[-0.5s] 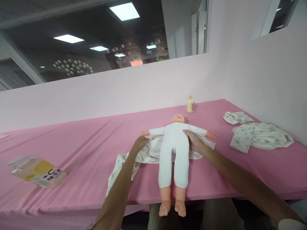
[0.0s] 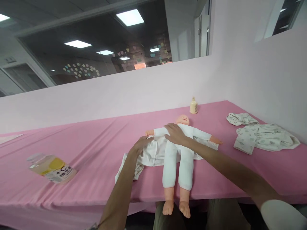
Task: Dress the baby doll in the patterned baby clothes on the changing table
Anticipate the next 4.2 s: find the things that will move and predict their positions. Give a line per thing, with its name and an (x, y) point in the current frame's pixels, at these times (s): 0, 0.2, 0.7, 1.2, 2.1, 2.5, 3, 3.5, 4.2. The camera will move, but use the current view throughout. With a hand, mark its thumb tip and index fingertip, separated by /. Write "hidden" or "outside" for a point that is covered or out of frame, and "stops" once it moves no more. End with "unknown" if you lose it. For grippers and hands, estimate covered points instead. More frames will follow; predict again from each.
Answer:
patterned long-sleeved baby shirt: (157, 151) (156, 153) (156, 155) (157, 152) (161, 143) (163, 139) (172, 136) (199, 143) (202, 143)
left hand: (156, 138)/(155, 139) (155, 136)/(154, 138) (155, 145)/(153, 147) (146, 134)/(144, 137) (169, 137)/(170, 132) (166, 150)/(168, 145) (195, 135)/(198, 131) unknown
right hand: (167, 135)/(164, 130) (157, 138)/(154, 130) (156, 140)/(155, 138) (153, 139)/(152, 135) (166, 129)/(164, 128) (171, 127)/(169, 127) (215, 136)/(214, 141) (216, 142)/(216, 143) (230, 127)/(229, 126)

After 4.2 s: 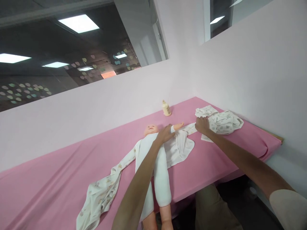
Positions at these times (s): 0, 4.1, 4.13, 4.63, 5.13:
patterned long-sleeved baby shirt: (174, 146) (154, 152) stops
left hand: (173, 134)/(173, 129) (141, 140)/(143, 136) (141, 140)/(143, 136) (141, 139)/(143, 134) (138, 140)/(140, 139)
right hand: (197, 123)/(196, 122) (158, 134)/(157, 132) unknown

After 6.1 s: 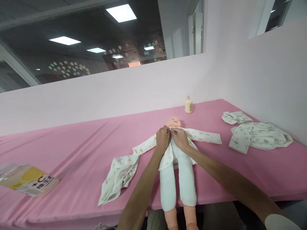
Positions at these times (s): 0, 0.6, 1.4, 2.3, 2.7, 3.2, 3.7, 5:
left hand: (168, 131)/(169, 131) (169, 130)/(167, 127) (170, 130)/(168, 127) (169, 138)/(169, 134) (167, 139)/(168, 142) (168, 138)/(170, 140) (171, 139)/(174, 142) (174, 148)/(172, 146)
right hand: (173, 132)/(168, 134) (176, 134)/(170, 134) (175, 136)/(170, 132) (176, 138)/(173, 134) (179, 138)/(178, 139) (180, 138)/(179, 138) (177, 140)/(174, 140) (183, 147)/(179, 146)

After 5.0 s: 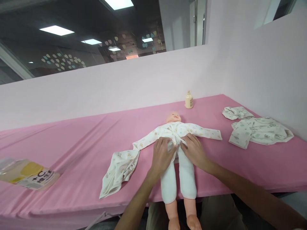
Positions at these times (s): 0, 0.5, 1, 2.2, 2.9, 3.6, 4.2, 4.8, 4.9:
left hand: (174, 143)/(172, 140) (167, 150)/(172, 147) (171, 139)/(174, 142) (170, 147)/(175, 147) (172, 143)/(175, 147) (170, 144)/(170, 148) (158, 159)/(160, 159) (159, 135)/(159, 133) (157, 143)/(158, 138)
right hand: (183, 142)/(179, 141) (184, 144)/(181, 144) (181, 141)/(176, 139) (179, 144)/(173, 141) (180, 150)/(174, 142) (181, 150)/(176, 143) (194, 158)/(191, 160) (189, 131)/(190, 132) (191, 136)/(193, 139)

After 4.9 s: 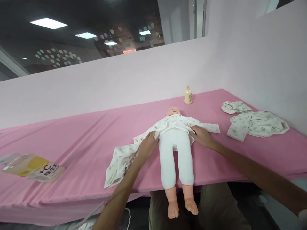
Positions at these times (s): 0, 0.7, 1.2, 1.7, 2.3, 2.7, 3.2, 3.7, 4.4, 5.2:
patterned baby pants: (120, 164) (126, 158) (122, 162) hidden hidden hidden hidden hidden hidden hidden
left hand: (157, 137)/(157, 133) (122, 165)/(122, 163) (108, 176)/(113, 170) (113, 147)/(111, 140) (140, 144)/(144, 135) (91, 144)/(105, 141) (170, 177)/(147, 132) unknown
right hand: (190, 130)/(191, 134) (192, 137)/(196, 140) (186, 161)/(187, 165) (142, 171)/(141, 155) (149, 149)/(167, 155) (162, 141)/(165, 142) (155, 117)/(170, 114) (193, 52)/(196, 62) (180, 164)/(178, 127) (195, 196)/(194, 188)

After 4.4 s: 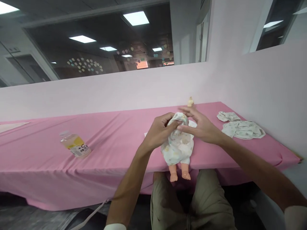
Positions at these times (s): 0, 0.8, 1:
patterned baby pants: (177, 141) (178, 156) (179, 154)
right hand: (182, 126)/(182, 114) (186, 134)/(186, 133) (182, 137)/(183, 139)

